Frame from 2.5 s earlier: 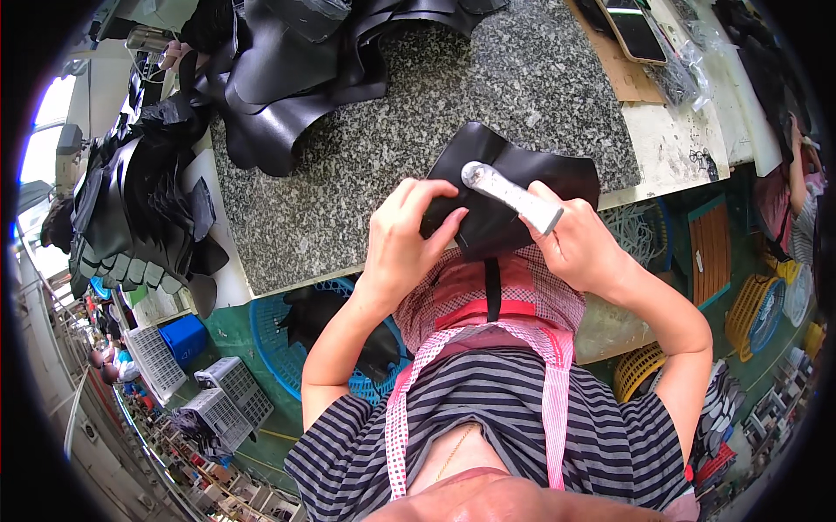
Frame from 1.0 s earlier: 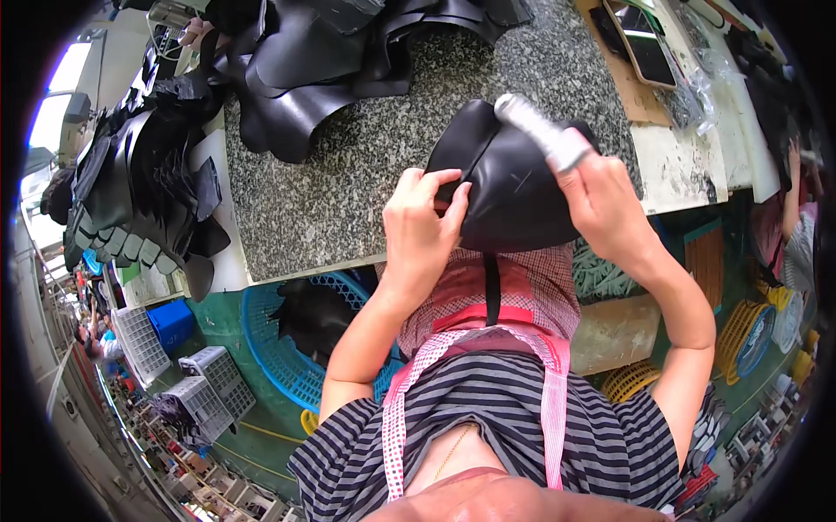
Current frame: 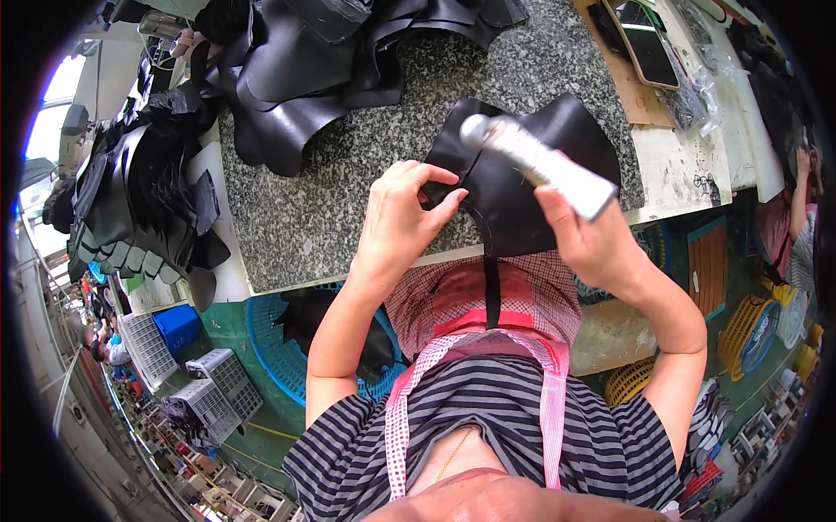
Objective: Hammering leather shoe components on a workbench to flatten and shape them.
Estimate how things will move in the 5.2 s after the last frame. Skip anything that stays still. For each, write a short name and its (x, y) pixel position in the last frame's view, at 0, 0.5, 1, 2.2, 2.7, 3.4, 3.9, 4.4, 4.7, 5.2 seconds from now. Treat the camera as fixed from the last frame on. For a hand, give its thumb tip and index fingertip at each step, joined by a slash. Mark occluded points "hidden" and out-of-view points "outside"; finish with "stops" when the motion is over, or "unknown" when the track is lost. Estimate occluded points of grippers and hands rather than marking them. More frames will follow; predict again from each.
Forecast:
hammer with wooden handle: (541, 164) (508, 176) (522, 165) (519, 206) (517, 172) (475, 214) (577, 115) (548, 132) (444, 156) (318, 216)
black leather shoe upper: (517, 183) (523, 169) (518, 181) (522, 173) (522, 180) (527, 171) (518, 179) (460, 200) (392, 238) (381, 321)
left hand: (459, 193)/(450, 175) (452, 198)/(441, 176) (455, 205)/(440, 171) (453, 198)/(442, 162) (453, 199)/(440, 162) (456, 208)/(439, 155) (488, 169)/(449, 100) (395, 132)/(427, 132) (320, 184)/(366, 179) (285, 273)/(340, 253)
right hand: (529, 193)/(537, 188) (516, 203)/(532, 197) (530, 190)/(546, 184) (529, 228)/(537, 219) (519, 193)/(536, 186) (494, 223)/(511, 213) (564, 157)/(556, 156) (508, 228)/(513, 165) (429, 264)/(420, 170) (335, 302)/(348, 264)

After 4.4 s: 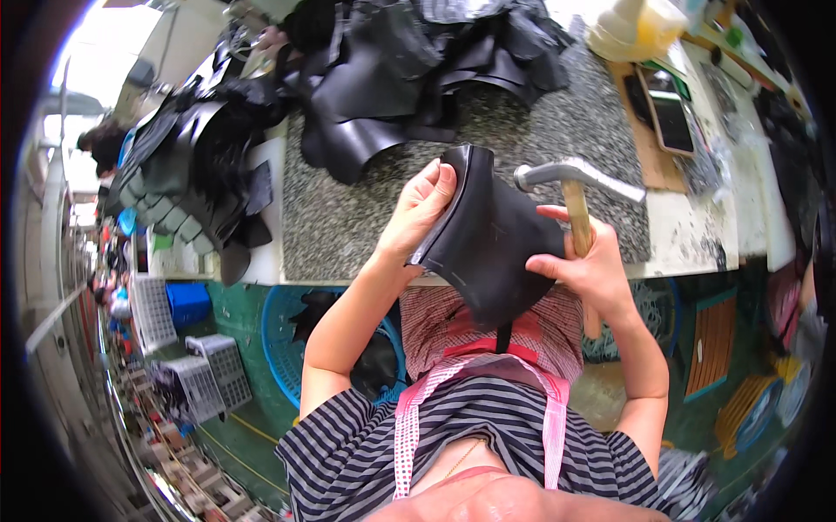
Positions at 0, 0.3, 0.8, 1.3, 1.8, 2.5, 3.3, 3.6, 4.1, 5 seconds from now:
hammer with wooden handle: (573, 187) (484, 194) (369, 221) (351, 289) (380, 269) (533, 263) (549, 232) (545, 255) (567, 216) (514, 248)
black leather shoe upper: (490, 238) (421, 261) (392, 335) (384, 372) (350, 360) (363, 352) stops
black leather shoe upper: (372, 78) (372, 78) (372, 78) (372, 78) (372, 78) (375, 80) (490, 252) (493, 259) (495, 261) (486, 262)
left hand: (448, 165)/(473, 170) (375, 196)/(415, 201) (326, 264)/(377, 260) (316, 347)/(349, 333) (307, 356)/(306, 351) (401, 73)/(413, 46) (473, 216)/(472, 205) (487, 243)/(485, 226) (487, 235)/(478, 218) (469, 254)/(458, 239)
right hand: (527, 263)/(540, 212) (454, 283)/(462, 203) (365, 297)/(383, 270) (358, 343)/(373, 327) (382, 325)/(389, 316) (513, 307)/(522, 313) (556, 252)/(555, 266) (551, 275)/(551, 268) (569, 241)/(563, 228) (528, 263)/(540, 258)

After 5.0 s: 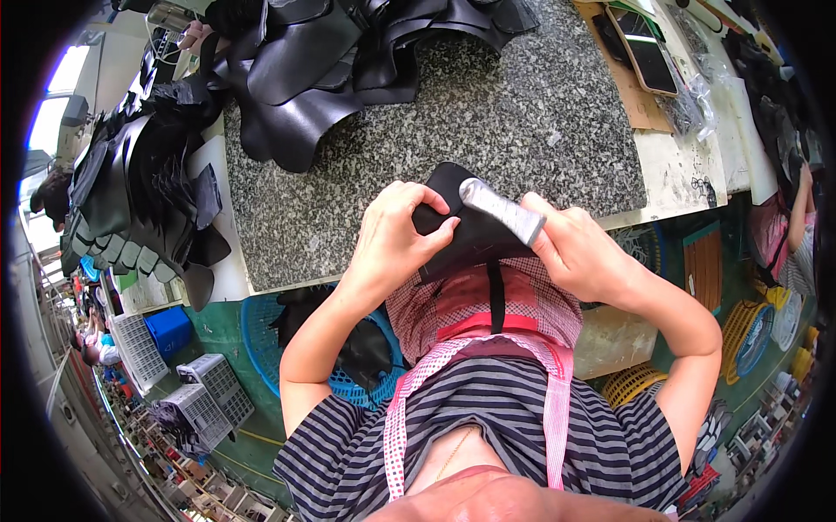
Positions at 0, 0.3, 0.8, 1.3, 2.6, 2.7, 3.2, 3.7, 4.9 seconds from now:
hammer with wooden handle: (504, 211) (489, 215) (529, 184) (569, 180) (526, 193) (553, 191) (528, 205) (512, 203) (555, 227)
black leather shoe upper: (470, 230) (468, 231) (514, 210) (515, 212) (509, 216) (511, 213) (507, 216) (502, 217) (515, 209)
left hand: (450, 224)/(435, 209) (453, 221)/(438, 208) (486, 202)/(474, 192) (470, 217)/(460, 207) (467, 217)/(454, 189) (469, 221)/(457, 189) (464, 224)/(456, 204) (462, 222)/(451, 201) (469, 236)/(465, 224)
right hand: (524, 227)/(535, 218) (509, 233)/(522, 221) (544, 207)/(544, 190) (564, 200)/(568, 188) (541, 218)/(553, 211) (549, 215)/(559, 207) (536, 226)/(538, 212) (531, 224)/(545, 217) (558, 257)/(547, 243)

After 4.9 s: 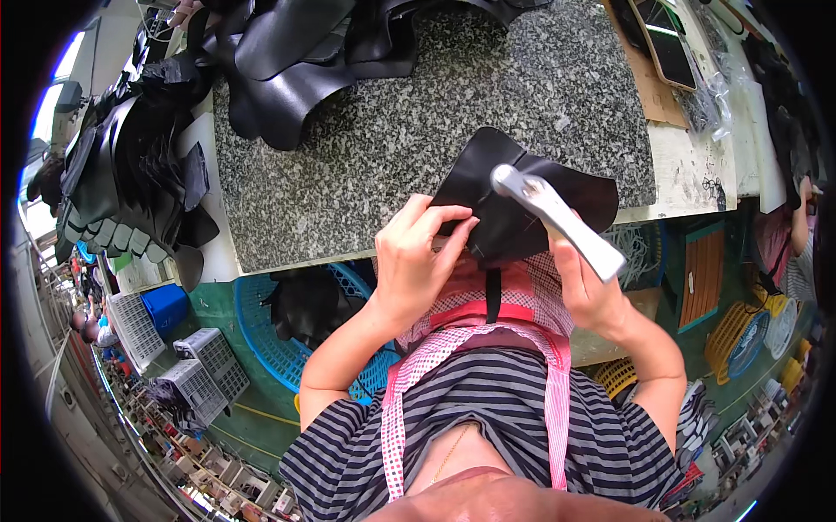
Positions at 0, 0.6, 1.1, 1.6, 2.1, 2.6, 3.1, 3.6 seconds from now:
hammer with wooden handle: (556, 218) (545, 233) (520, 211) (516, 222) (551, 202) (512, 227) (522, 223) (551, 222)
black leather shoe upper: (515, 198) (527, 203) (522, 210) (518, 207) (508, 215) (506, 213) (507, 208) (483, 215)
left hand: (466, 221)/(461, 209) (464, 218)/(459, 197) stops
right hand: (558, 250)/(547, 235) (556, 258)/(560, 245) (542, 233)/(559, 225) (534, 243)/(548, 236) (549, 232)/(558, 221) (534, 252)/(540, 238) (534, 245)/(543, 237) (552, 253)/(556, 229)

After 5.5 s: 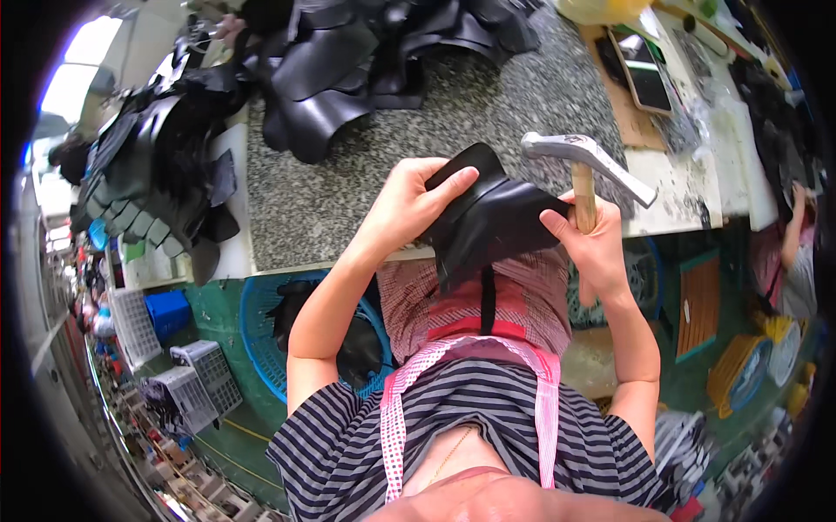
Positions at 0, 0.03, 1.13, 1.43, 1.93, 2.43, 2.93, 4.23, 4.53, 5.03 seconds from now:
hammer with wooden handle: (583, 163) (575, 155) (459, 167) (489, 169) (530, 137) (445, 123) outside (536, 220) (534, 205) (551, 173)
black leather shoe upper: (486, 215) (478, 214) (315, 306) stops
black leather shoe upper: (313, 117) (313, 117) (313, 117) (313, 117) (295, 60) (293, 123) (235, 316) (478, 233) (475, 235) (484, 231)
left hand: (475, 175)/(469, 186) (466, 167)/(468, 187) (247, 283)/(230, 276) (355, 49)/(319, 27) (253, 3)/(250, 3) (252, 61)/(242, 59) (173, 257)/(160, 260) (475, 203)/(468, 185) (471, 203)/(462, 184) (469, 203)/(458, 187)
right hand: (537, 215)/(554, 206) (532, 210)/(548, 200) (447, 216)/(457, 218) (475, 211)/(483, 218) (512, 177)/(510, 185) (420, 175)/(425, 137) (401, 4)/outside (543, 241)/(536, 231) (545, 224)/(534, 212) (541, 202)/(547, 202)

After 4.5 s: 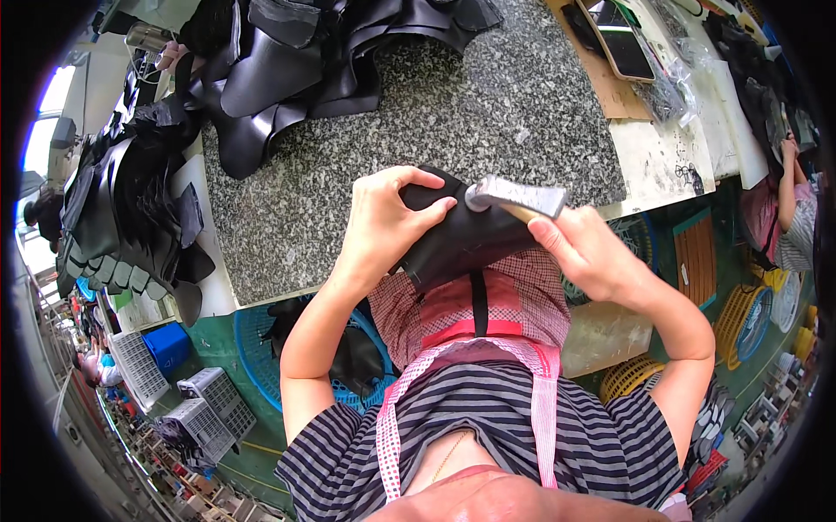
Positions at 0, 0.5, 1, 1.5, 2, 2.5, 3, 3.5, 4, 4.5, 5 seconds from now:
hammer with wooden handle: (517, 200) (532, 162) (528, 174) (497, 184) (515, 203) (522, 167) (521, 176) (506, 180) (516, 183) (514, 180) (516, 191)
black leather shoe upper: (457, 235) (466, 230) (468, 225) (466, 224) (462, 223) (482, 218) (500, 205) (502, 202) (499, 205) (495, 202) (501, 199)
left hand: (448, 204)/(435, 184) (446, 204)/(431, 188) (438, 226)/(423, 211) (436, 226)/(421, 214) (426, 240)/(413, 228) (445, 222)/(430, 212) (457, 202)/(454, 188) (464, 204)/(447, 185) (448, 202)/(449, 189) (455, 215)/(441, 193) (455, 215)/(445, 189)
right hand: (532, 220)/(518, 205) (524, 198)/(531, 195) (520, 203)/(526, 194) (502, 214)/(519, 199) (505, 228)/(520, 214) (527, 196)/(538, 192) (529, 201)/(539, 198) (525, 207)/(535, 200) (523, 206)/(527, 203) (526, 202)/(532, 200) (522, 219)/(530, 211)

